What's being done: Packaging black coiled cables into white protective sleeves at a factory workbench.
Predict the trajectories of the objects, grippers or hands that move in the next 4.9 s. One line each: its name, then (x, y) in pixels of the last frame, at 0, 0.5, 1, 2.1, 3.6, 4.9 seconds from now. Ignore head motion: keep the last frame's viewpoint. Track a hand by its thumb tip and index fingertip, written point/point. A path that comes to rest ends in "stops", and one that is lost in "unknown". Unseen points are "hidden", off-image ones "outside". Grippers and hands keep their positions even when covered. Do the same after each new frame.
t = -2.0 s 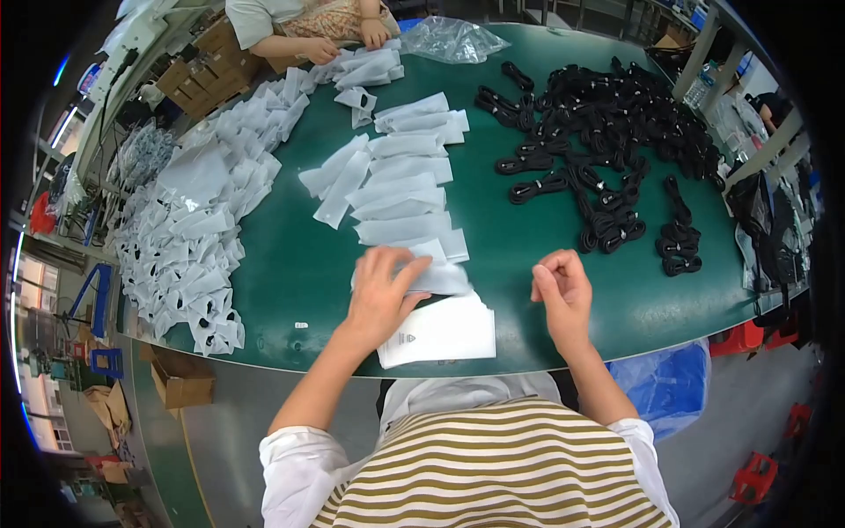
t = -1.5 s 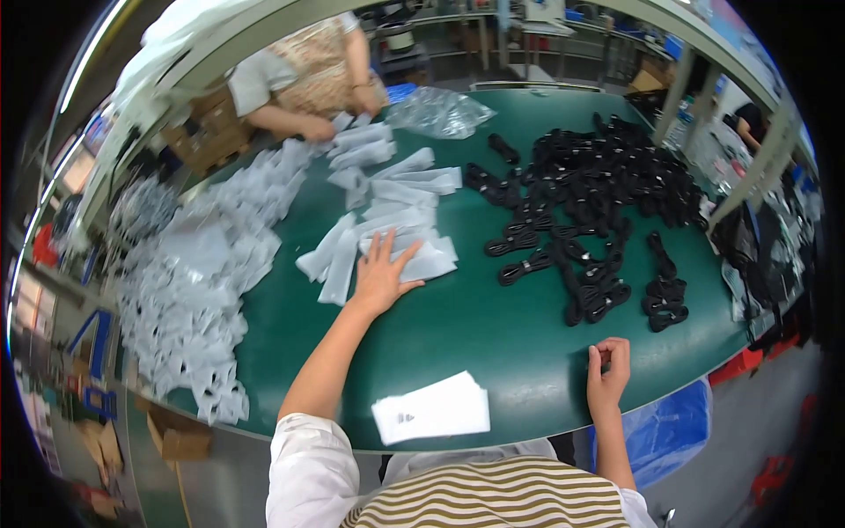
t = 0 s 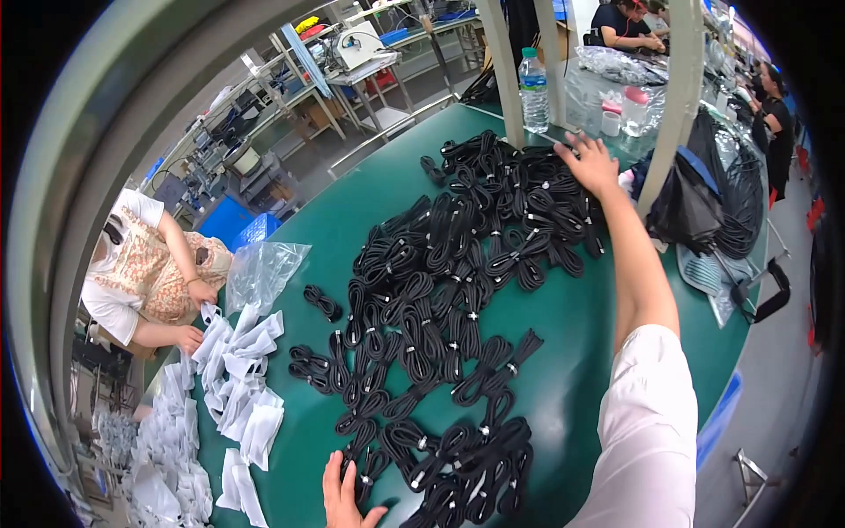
pile of black coiled cables: (449, 271) (458, 302) (463, 346) (446, 329) (445, 330) (458, 368)
right hand: (555, 150)/(569, 135) (513, 233)/(516, 214) (577, 172)/(593, 168) (489, 138)/(502, 120) (441, 196)/(440, 180) (534, 222)/(534, 201)

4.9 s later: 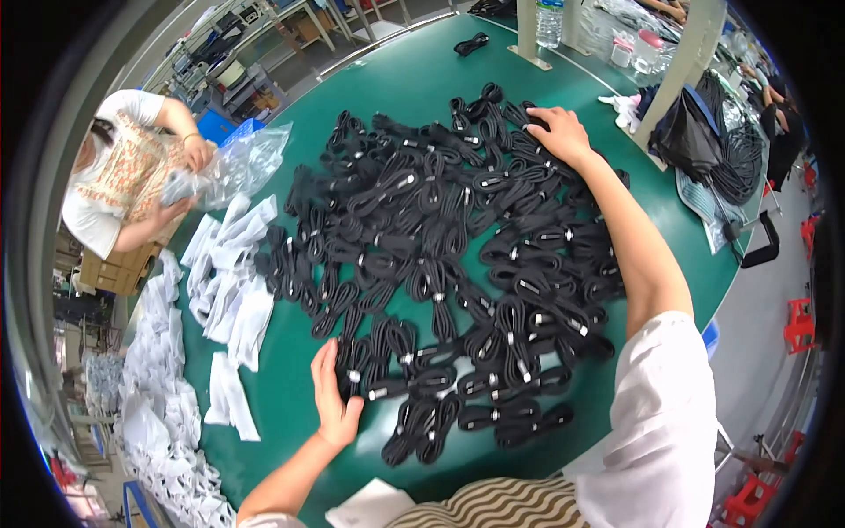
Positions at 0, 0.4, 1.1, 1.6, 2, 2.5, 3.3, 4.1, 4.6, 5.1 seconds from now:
black coiled cable: (533, 116) (543, 101) (439, 449) (421, 484) (423, 492) (384, 499) hidden hidden hidden hidden
white protective sleeve: hidden hidden (357, 501) (358, 503) (346, 515) outside (348, 497) (269, 480) stops
black coiled cable: hidden hidden hidden hidden hidden hidden hidden (427, 462) (429, 496) (389, 503)
left hand: (363, 396)/(330, 342) (332, 386)/(298, 349) (411, 488)/(407, 487) (402, 481)/(399, 482) (399, 494)/(395, 498) (367, 501)/(363, 501) (376, 478)/(363, 455) (409, 487)/(402, 489) (398, 487)/(392, 489) (371, 497)/(366, 499)
right hand: (536, 125)/(538, 107) (551, 115)/(547, 94) (442, 463)/(440, 446) (447, 485)/(427, 482) (442, 491)/(421, 484) (391, 500)/(381, 488) (395, 455)/(390, 450) (439, 467)/(430, 454) (448, 494)/(433, 495) (403, 511)/(389, 498)

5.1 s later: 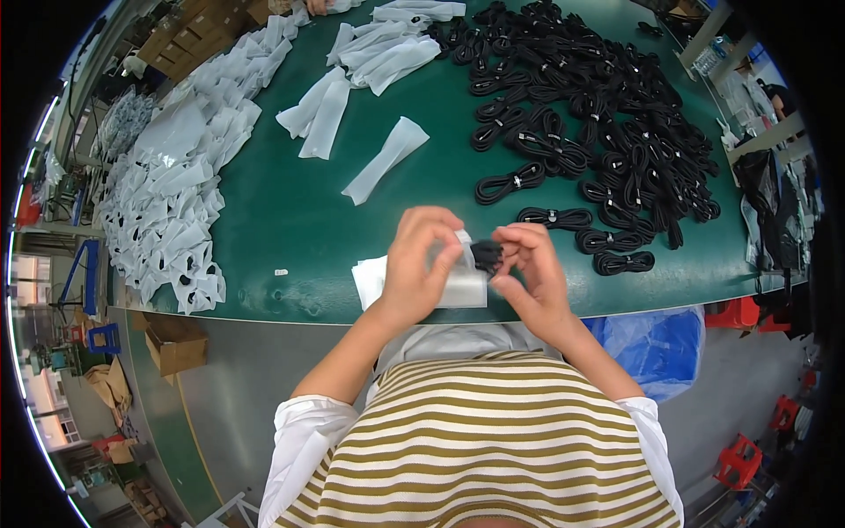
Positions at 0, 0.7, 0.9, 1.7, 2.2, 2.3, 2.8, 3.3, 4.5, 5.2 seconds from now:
white protective sleeve: (456, 253) (461, 215) (424, 204) (380, 180) stops
black coiled cable: hidden hidden hidden (520, 250) (511, 289) (497, 281) hidden hidden hidden hidden
white protective sleeve: hidden hidden hidden (406, 271) (417, 252) (415, 254) (370, 199) (392, 204) stops
black coiled cable: (554, 218) (554, 218) (554, 218) (554, 218) (554, 218) (554, 218) (548, 215) (523, 244) (502, 288) hidden
white protective sleeve: hidden hidden hidden hidden hidden hidden hidden (404, 271) (406, 263) (380, 160)
left hand: (458, 246)/(452, 245) (442, 182)/(460, 182) (404, 165)/(403, 166) (467, 275)/(464, 273) (477, 282)/(476, 279) (476, 279)/(475, 275) (363, 174)/(361, 168) (472, 277)/(469, 272) (471, 282)/(468, 278) (422, 206)/(418, 191)
right hand: (497, 269)/(497, 239) (480, 216)/(473, 203) (496, 201)/(498, 184) (532, 263)/(529, 238) (512, 290)/(505, 271) (508, 290)/(500, 270) (568, 218)/(562, 199) (541, 260)/(539, 237) (503, 300)/(495, 271) (622, 276)/(627, 248)

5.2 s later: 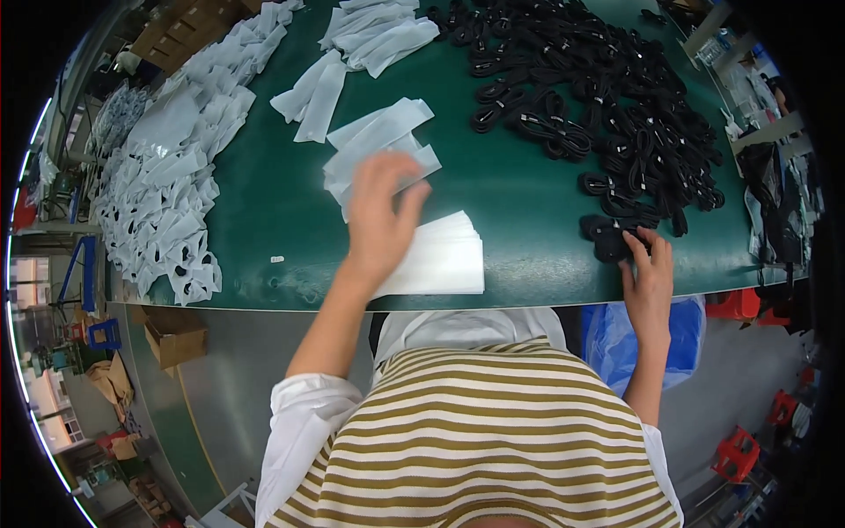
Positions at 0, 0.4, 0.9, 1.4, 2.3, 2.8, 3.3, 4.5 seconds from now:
black coiled cable: (621, 247) (577, 234) (511, 276) (471, 241) hidden hidden hidden hidden
white protective sleeve: hidden (403, 258) (411, 239) (449, 259) (371, 173) stops
black coiled cable: hidden hidden (591, 205) (591, 205) (523, 246) (518, 288) (363, 177) hidden
white protective sleeve: hidden hidden hidden hidden (402, 258) (411, 264) (358, 183) (354, 163)
black coiled cable: hidden hidden hidden hidden (624, 210) (624, 210) (616, 204) (524, 260)
left hand: (421, 189)/(417, 173) (469, 270)/(467, 265) (473, 267)/(472, 263) (447, 239)/(443, 237) (471, 266)/(468, 261) (484, 271)/(480, 267) (325, 155)/(335, 150) (474, 260)/(474, 260)
right hand: (626, 262)/(631, 235) (572, 241)/(569, 227) (517, 285)/(508, 263) (489, 271)/(486, 246) (550, 259)/(545, 245) (517, 292)/(510, 275) (610, 213)/(610, 195) (547, 278)/(540, 254)

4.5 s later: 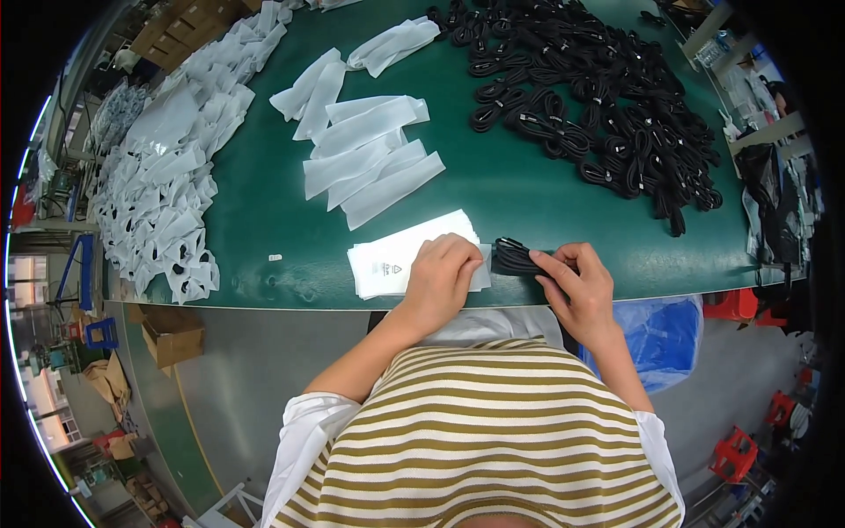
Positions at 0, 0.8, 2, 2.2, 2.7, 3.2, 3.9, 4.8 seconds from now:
batch of white sleeved cables: (395, 44) (395, 44) (395, 44) (386, 21) outside hidden hidden hidden
white protective sleeve: (393, 190) (393, 190) (396, 133) (403, 85) hidden hidden hidden hidden
white protective sleeve: (374, 124) (374, 124) (379, 81) (394, 42) hidden hidden hidden hidden
white protective sleeve: (383, 173) (383, 173) (401, 115) (407, 69) hidden hidden hidden hidden
white protective sleeve: (354, 161) (354, 161) (368, 104) (382, 60) hidden hidden hidden hidden
black coiled cable: (523, 259) (489, 246) hidden hidden hidden hidden hidden hidden
white protective sleeve: (412, 264) (448, 246) hidden hidden hidden hidden hidden hidden
black coiled cable: hidden hidden hidden hidden (498, 117) (488, 122) (514, 248) (487, 207)
white protective sleeve: hidden hidden hidden hidden hidden (411, 251) (405, 261) (464, 218)
left hand: (472, 259)/(473, 258) (464, 246)/(455, 246) (389, 169)/(386, 109) (402, 118)/(388, 72) (399, 73)/(380, 31) (448, 265)/(449, 243) (462, 256)/(457, 253) (470, 210)/(468, 215)
right hand: (546, 277)/(538, 252) (503, 268)/(501, 237) (556, 220)/(563, 229) (560, 218)/(568, 227) (554, 204)/(550, 194) (496, 128)/(481, 107) (523, 263)/(511, 229) (497, 249)/(502, 210)

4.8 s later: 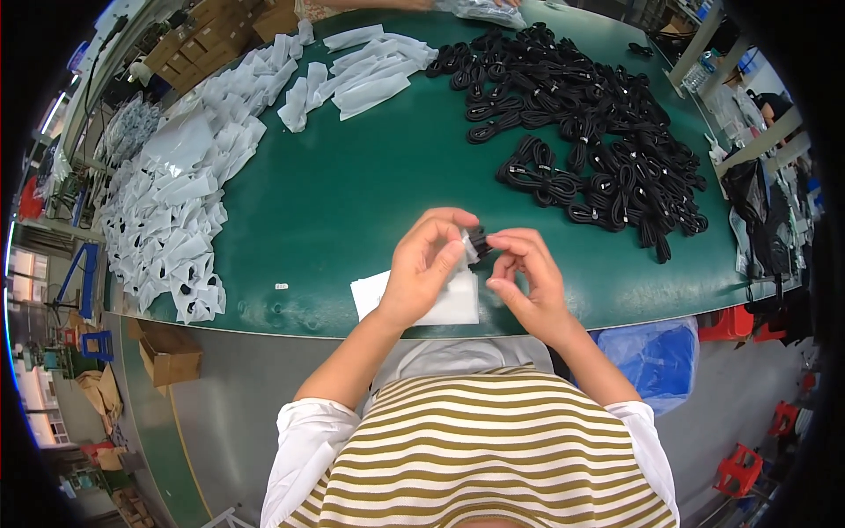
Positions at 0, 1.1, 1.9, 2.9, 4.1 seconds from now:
white protective sleeve: (458, 253) (445, 269) (441, 210) (367, 164) (367, 164)
white protective sleeve: hidden hidden hidden (405, 289) (362, 193)
left hand: (464, 246)/(462, 250) (436, 229)/(473, 226) (441, 233)/(429, 197) (464, 298)/(462, 296) (341, 177)/(344, 167)
right hand: (489, 282)/(492, 245) (506, 199)/(509, 194) (571, 180)/(572, 177) (541, 293)/(536, 282) (597, 225)/(596, 208)

